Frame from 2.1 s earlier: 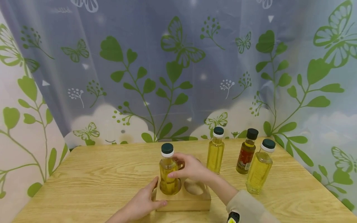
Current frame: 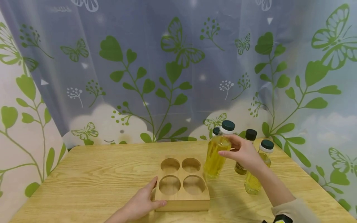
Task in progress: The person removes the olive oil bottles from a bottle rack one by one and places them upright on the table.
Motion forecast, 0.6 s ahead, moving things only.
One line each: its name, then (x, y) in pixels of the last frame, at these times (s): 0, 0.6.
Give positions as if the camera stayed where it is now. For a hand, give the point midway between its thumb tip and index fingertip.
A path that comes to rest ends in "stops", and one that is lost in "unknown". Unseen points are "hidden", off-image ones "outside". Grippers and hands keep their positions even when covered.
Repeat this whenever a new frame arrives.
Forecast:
clear olive oil bottle with green cap: (218, 152) (222, 168)
right hand: (218, 142) (222, 156)

